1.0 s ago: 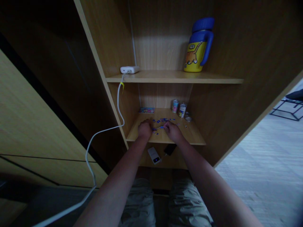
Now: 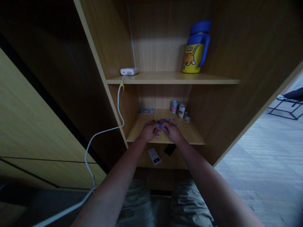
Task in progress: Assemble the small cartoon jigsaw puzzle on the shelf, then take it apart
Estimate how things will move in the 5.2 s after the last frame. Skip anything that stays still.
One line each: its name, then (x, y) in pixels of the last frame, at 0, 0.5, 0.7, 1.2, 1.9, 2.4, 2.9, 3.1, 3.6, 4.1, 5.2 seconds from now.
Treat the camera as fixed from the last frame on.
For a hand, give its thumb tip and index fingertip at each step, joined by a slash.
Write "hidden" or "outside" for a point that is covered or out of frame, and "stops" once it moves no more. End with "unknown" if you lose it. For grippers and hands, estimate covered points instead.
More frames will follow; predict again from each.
left hand: (159, 129)/(159, 129) (158, 128)/(158, 129) (159, 129)/(159, 129) (158, 128)/(158, 129) (159, 129)/(159, 130) (160, 128)/(160, 130) (158, 125)/(156, 127) (157, 125)/(155, 126) (156, 125)/(155, 124) (159, 129)/(157, 131) (159, 127)/(154, 126)
right hand: (163, 128)/(162, 128) (165, 127)/(164, 126) (162, 128)/(161, 129) (163, 128)/(163, 129) (161, 128)/(162, 128) (161, 129)/(161, 130) (164, 128)/(163, 129) (168, 126)/(167, 126) (159, 132)/(162, 131) (164, 127)/(165, 127) (165, 127)/(168, 123)

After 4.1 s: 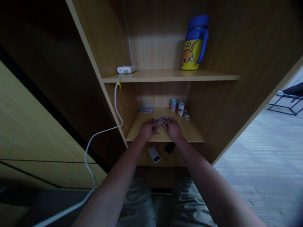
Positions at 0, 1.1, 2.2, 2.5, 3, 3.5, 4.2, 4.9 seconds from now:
right hand: (164, 125)/(165, 126) (164, 125)/(167, 122) (158, 129)/(162, 122) (158, 130)/(162, 122) (159, 129)/(162, 123) (160, 129)/(162, 124) (163, 127)/(162, 124) (167, 126)/(168, 123)

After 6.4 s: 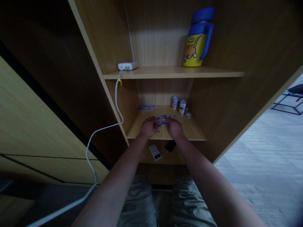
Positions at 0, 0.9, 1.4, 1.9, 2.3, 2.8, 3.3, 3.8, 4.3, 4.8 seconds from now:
left hand: (158, 124)/(156, 125) (158, 124)/(156, 125) (158, 124)/(157, 125) (157, 124)/(156, 125) (158, 125)/(156, 125) (157, 125)/(156, 125) (154, 124)/(158, 123) (153, 124)/(157, 122) (160, 126)/(160, 123) (166, 128)/(167, 120)
right hand: (167, 124)/(166, 123) (166, 124)/(164, 124) (165, 125)/(163, 126) (164, 126)/(162, 127) (164, 126)/(162, 126) (171, 120)/(168, 117) (177, 127)/(179, 126) (174, 129)/(176, 129) (180, 118)/(182, 120) (168, 121)/(167, 117)

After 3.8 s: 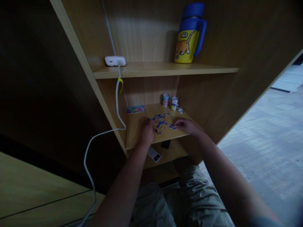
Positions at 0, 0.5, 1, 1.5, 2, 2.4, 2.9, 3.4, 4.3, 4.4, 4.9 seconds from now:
left hand: (151, 126)/(155, 124) (160, 128)/(158, 124) (166, 128)/(164, 120) (158, 120)/(150, 117) (169, 127)/(163, 119) (158, 120)/(155, 119) (155, 121)/(146, 118) (161, 121)/(156, 117) (158, 118)/(151, 115) (158, 119)/(150, 116) (164, 121)/(157, 116)
right hand: (174, 127)/(175, 127) (175, 115)/(176, 116) (165, 120)/(162, 116) (164, 123)/(160, 117) (157, 113)/(155, 111) (158, 117)/(156, 117) (158, 118)/(156, 120) (163, 114)/(160, 114) (167, 118)/(172, 113) (166, 117)/(169, 113) (163, 117)/(160, 113)

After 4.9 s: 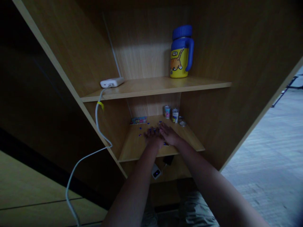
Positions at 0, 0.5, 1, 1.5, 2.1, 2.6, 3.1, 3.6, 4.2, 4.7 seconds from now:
small blue cartoon jigsaw pieces: (159, 132) (160, 130) (153, 128) (150, 130) (150, 130) (150, 128) (152, 128) stops
left hand: (162, 135)/(157, 129) (153, 130)/(150, 126) (159, 136)/(155, 130) (148, 131)/(143, 130) (143, 130)/(142, 131) (145, 131)/(142, 129) (147, 133)/(144, 130) (148, 136)/(145, 133) (149, 137)/(148, 134) (150, 137)/(149, 134)
right hand: (160, 131)/(159, 126) (161, 132)/(165, 126) (155, 128)/(156, 123) (150, 130)/(149, 125) (151, 130)/(148, 127) (149, 135)/(148, 133) (151, 136)/(151, 136) (160, 133)/(157, 131) (162, 135)/(158, 133) (161, 135)/(159, 133)

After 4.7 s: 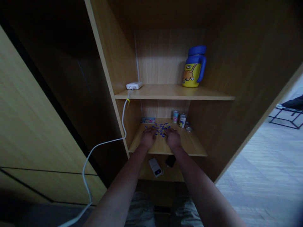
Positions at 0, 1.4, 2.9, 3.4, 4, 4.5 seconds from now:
right hand: (167, 135)/(166, 133) (169, 135)/(168, 133) (160, 136)/(158, 131) (162, 134)/(162, 133) (159, 136)/(158, 132) (159, 137)/(158, 135)

